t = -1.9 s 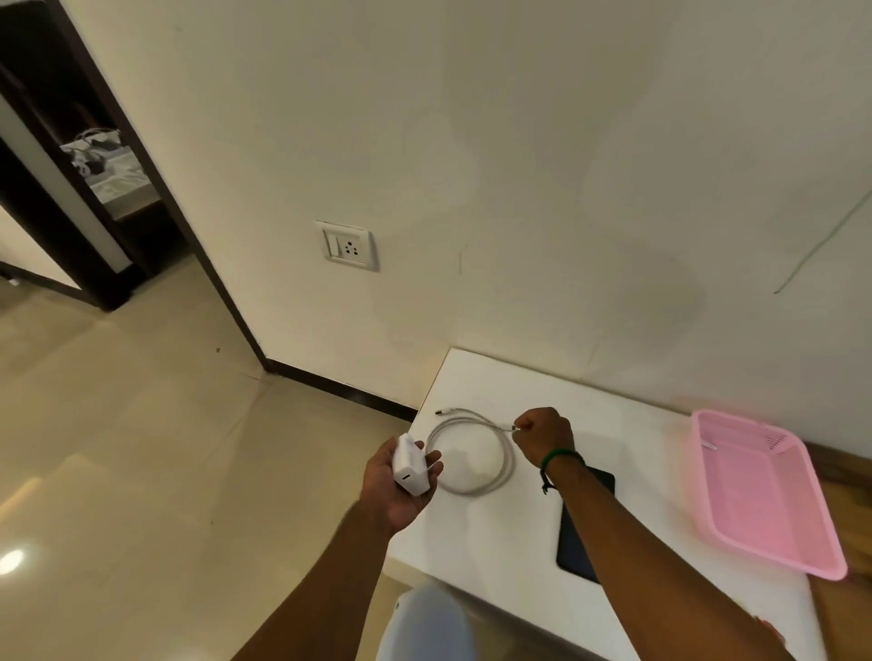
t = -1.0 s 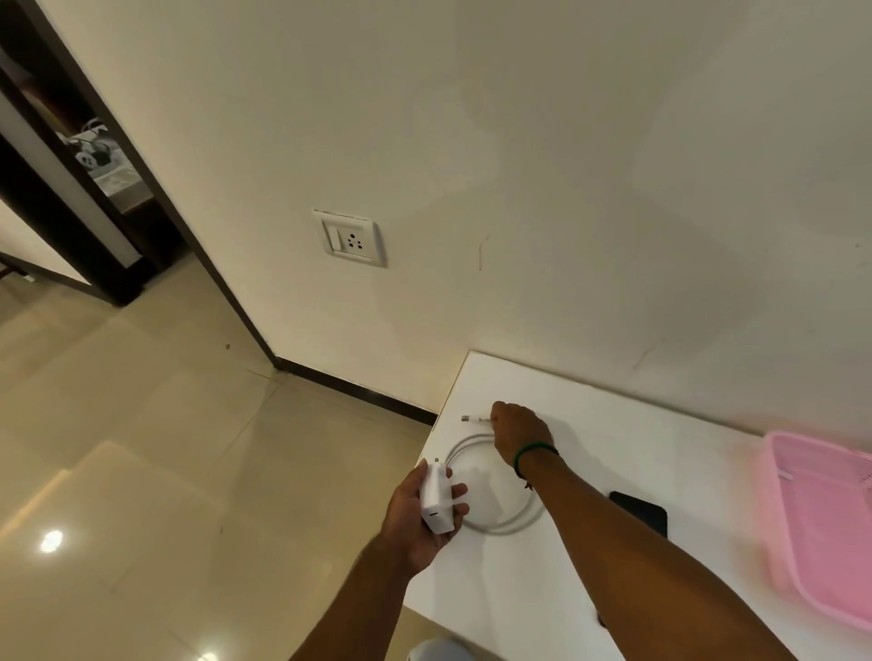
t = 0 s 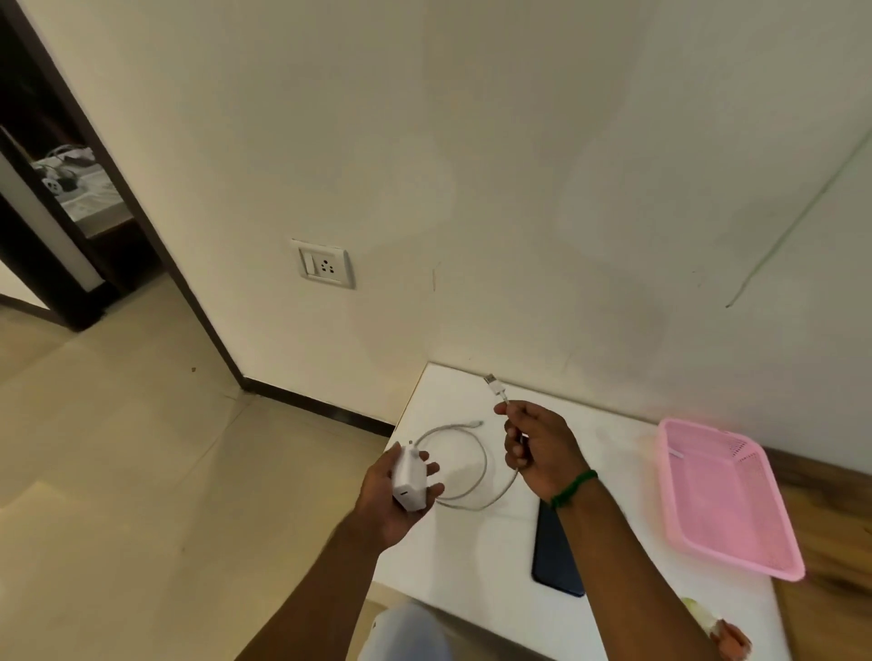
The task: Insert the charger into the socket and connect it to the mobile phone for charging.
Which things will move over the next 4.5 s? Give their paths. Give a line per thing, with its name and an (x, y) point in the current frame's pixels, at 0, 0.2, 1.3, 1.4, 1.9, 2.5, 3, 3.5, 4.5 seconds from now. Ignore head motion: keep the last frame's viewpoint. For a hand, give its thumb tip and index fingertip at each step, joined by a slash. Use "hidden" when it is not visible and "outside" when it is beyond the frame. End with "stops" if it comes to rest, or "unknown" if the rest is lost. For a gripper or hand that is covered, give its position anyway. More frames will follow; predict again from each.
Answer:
white charger adapter: (410, 478) (428, 494) (437, 439) (440, 439) (452, 443) (453, 444) (452, 443) (458, 449) (390, 379)
white charging cable: (470, 507) (484, 477) (506, 493) (506, 497) (467, 510) (470, 505) (466, 500) (473, 498) (445, 486)
left hand: (406, 445)/(430, 461) (434, 454)/(457, 481) (412, 413)/(463, 425) (414, 413)/(462, 420) (428, 416)/(466, 419) (426, 412)/(460, 422) (425, 413)/(464, 428) (430, 418)/(457, 422) (362, 378)/(413, 373)
right hand: (508, 411)/(495, 414) (532, 372)/(521, 373) (453, 520)/(458, 564) (457, 515)/(464, 563) (464, 504)/(472, 565) (463, 501)/(468, 546) (462, 492)/(461, 537) (468, 492)/(463, 528) (413, 526)/(414, 544)

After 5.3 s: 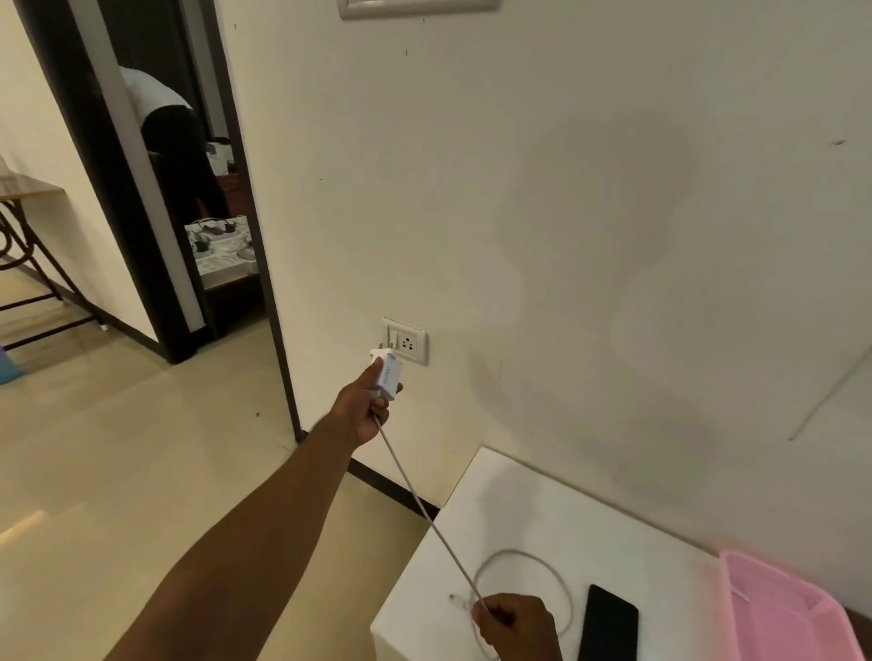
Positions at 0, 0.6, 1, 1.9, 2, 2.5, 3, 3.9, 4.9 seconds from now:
white charger adapter: (387, 373) (405, 362) stops
white charging cable: (456, 562) (454, 443) (449, 423) (451, 412) (451, 412) (450, 411) (454, 410) (450, 410) (480, 462)
left hand: (380, 364)/(393, 376) (408, 353)/(404, 370) (400, 358)/(394, 366) (403, 350)/(399, 361) (404, 349)/(400, 360) (406, 347)/(400, 360) (402, 355)/(404, 363) (393, 361)/(393, 370) (469, 482)/(474, 478)
right hand: (468, 608)/(470, 623) (467, 442)/(462, 444) (457, 422)/(454, 423) (457, 409)/(456, 409) (458, 408)/(456, 409) (458, 407)/(456, 410) (461, 405)/(459, 408) (457, 404)/(455, 406) (454, 433)/(449, 422)

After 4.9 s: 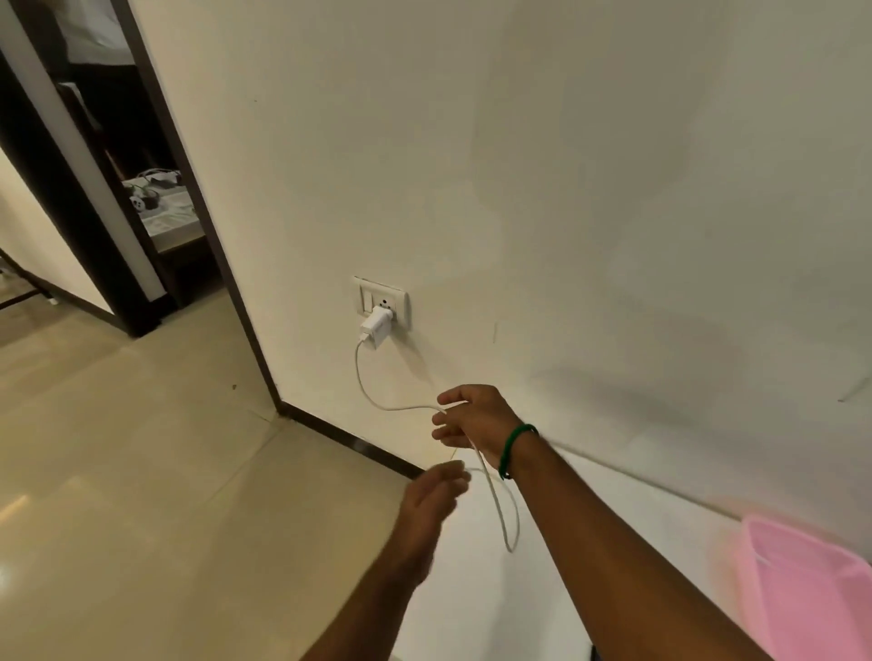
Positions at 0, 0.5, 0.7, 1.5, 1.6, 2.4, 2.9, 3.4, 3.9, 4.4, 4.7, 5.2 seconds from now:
white charging cable: (477, 452) (458, 522) (462, 553) (546, 595) (553, 604) outside outside outside outside (421, 639) (414, 623) (413, 616)
left hand: (465, 480)/(472, 472) (450, 491)/(470, 493) (430, 494)/(450, 503) (399, 510)/(407, 505) (399, 519)/(406, 508) (364, 563)/(363, 556) (390, 588)/(390, 594) (399, 601)/(404, 626) (396, 614)/(392, 627) (583, 612)/(591, 626) (594, 620)/(604, 631) (601, 591)/(594, 608)
right hand: (444, 420)/(438, 405) (466, 476)/(448, 542) (487, 591)/(501, 630) outside outside outside outside outside outside (692, 646)/outside (682, 646)/outside (673, 646)/(655, 659)

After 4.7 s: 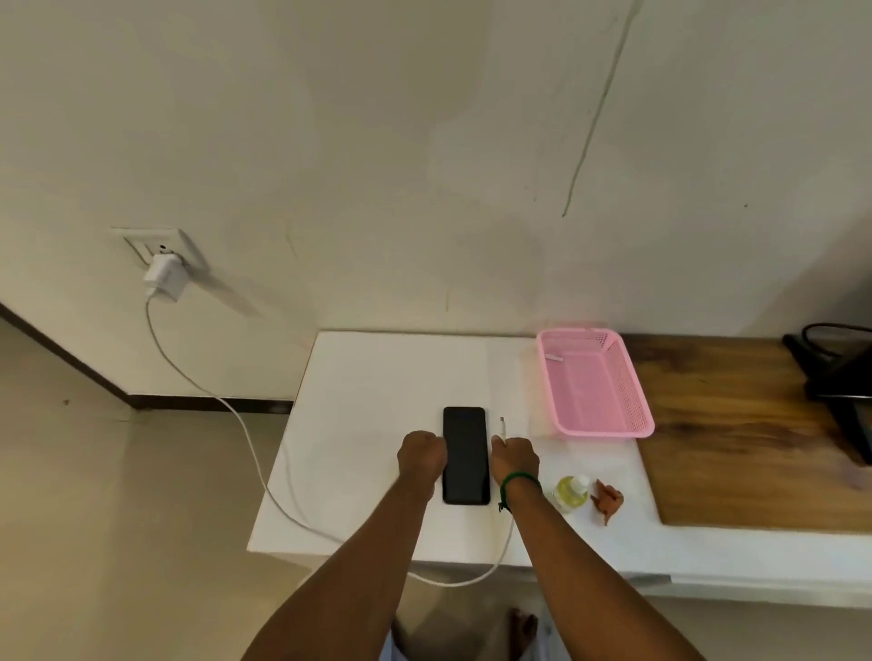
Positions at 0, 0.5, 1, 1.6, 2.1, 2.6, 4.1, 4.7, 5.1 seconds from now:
white charging cable: (289, 517) (286, 511) (285, 512) (245, 564) (220, 629) outside outside outside outside
black smartphone: (465, 455) (466, 452) (460, 423) (447, 395) (419, 397) (406, 333) (408, 311) (427, 311) (432, 318)
left hand: (435, 448)/(438, 452) (440, 426)/(442, 441) (435, 405)/(446, 416) (409, 364)/(467, 366) (363, 363)/(436, 349) (337, 300)/(423, 279) (334, 280)/(429, 266) (360, 281)/(452, 270) (366, 285)/(457, 278)
right hand: (497, 436)/(497, 452) (493, 440)/(487, 454) (488, 414)/(490, 434) (485, 369)/(474, 400) (519, 427)/(501, 440) (471, 453)/(478, 475) (457, 452)/(463, 505) (470, 455)/(472, 510) (468, 459)/(470, 483)

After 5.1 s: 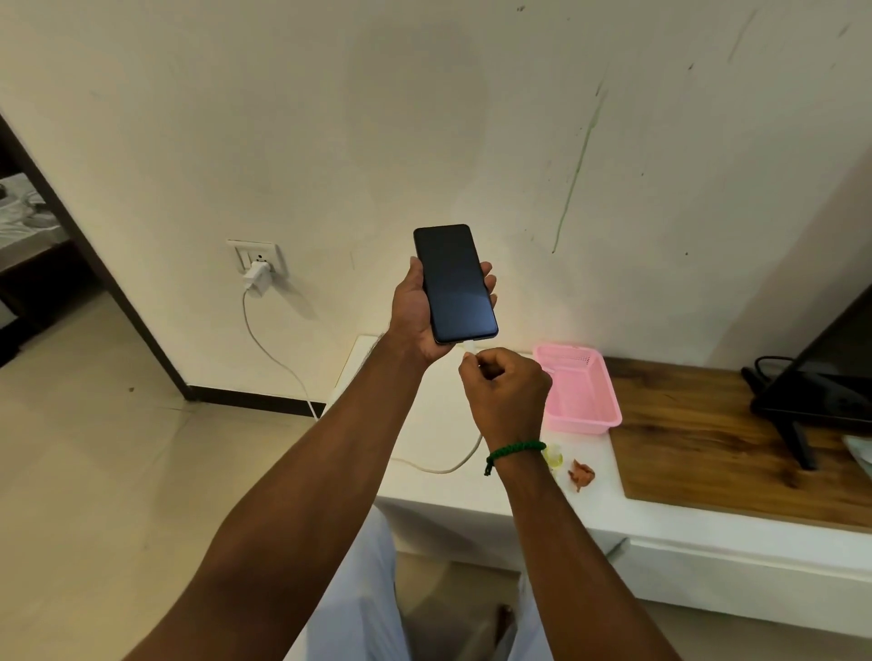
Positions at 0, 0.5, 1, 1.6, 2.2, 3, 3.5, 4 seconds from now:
black smartphone: (455, 282) (462, 282) (474, 301) (482, 321) (481, 344) (465, 405) (465, 413) (466, 414)
left hand: (419, 260)/(472, 261) (424, 261)/(474, 262) (444, 274)/(482, 281) (456, 305)/(473, 309) (462, 337)/(465, 334) (447, 397)/(449, 397) (447, 400)/(448, 403) (445, 400)/(449, 404)
right hand: (470, 349)/(470, 366) (529, 284)/(521, 303) (497, 291)/(485, 294) (505, 309)/(495, 311) (503, 335)/(499, 338) (479, 402)/(477, 398) (480, 406)/(478, 409) (482, 410)/(484, 414)

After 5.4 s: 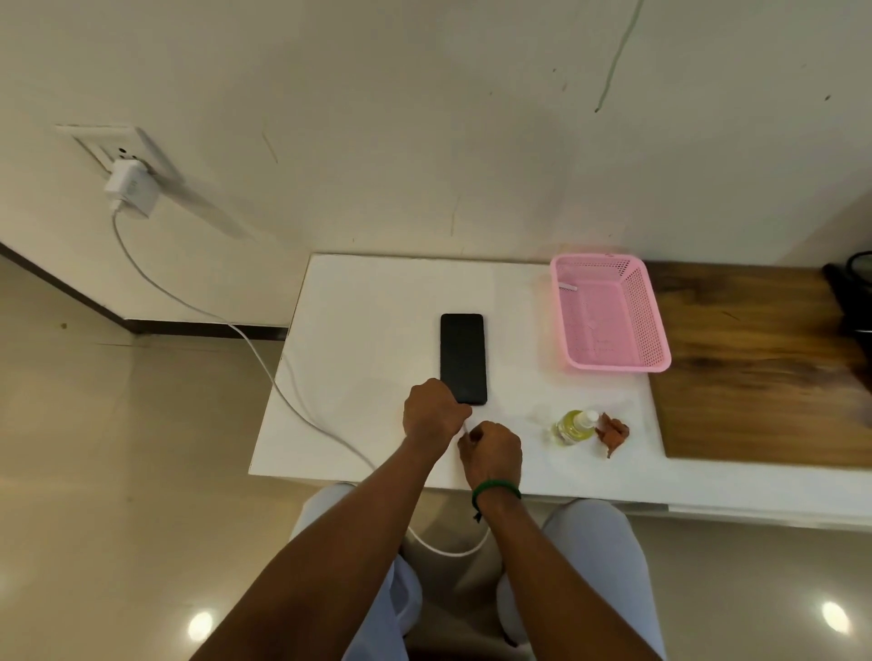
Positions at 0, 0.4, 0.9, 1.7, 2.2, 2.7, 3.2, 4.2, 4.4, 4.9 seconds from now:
white charging cable: (327, 433) (329, 433) (324, 432) (251, 397) (251, 397) (189, 320) (186, 321) (190, 311) stops
left hand: (466, 407)/(452, 414) (465, 405)/(451, 413) (467, 407)/(449, 414) (105, 254)/(122, 270) (96, 236)/(117, 258) (110, 222)/(128, 232) (110, 222)/(124, 233) (86, 190)/(89, 202) (85, 165)/(103, 171) (88, 152)/(111, 160)
right hand: (465, 431)/(467, 443) (463, 429)/(466, 440) (465, 437)/(469, 451) (262, 311)/(266, 324) (116, 211)/(137, 218) (113, 209)/(135, 215) (112, 208)/(135, 214) (132, 184)/(142, 190) (167, 195)/(171, 201) (184, 196)/(186, 202)

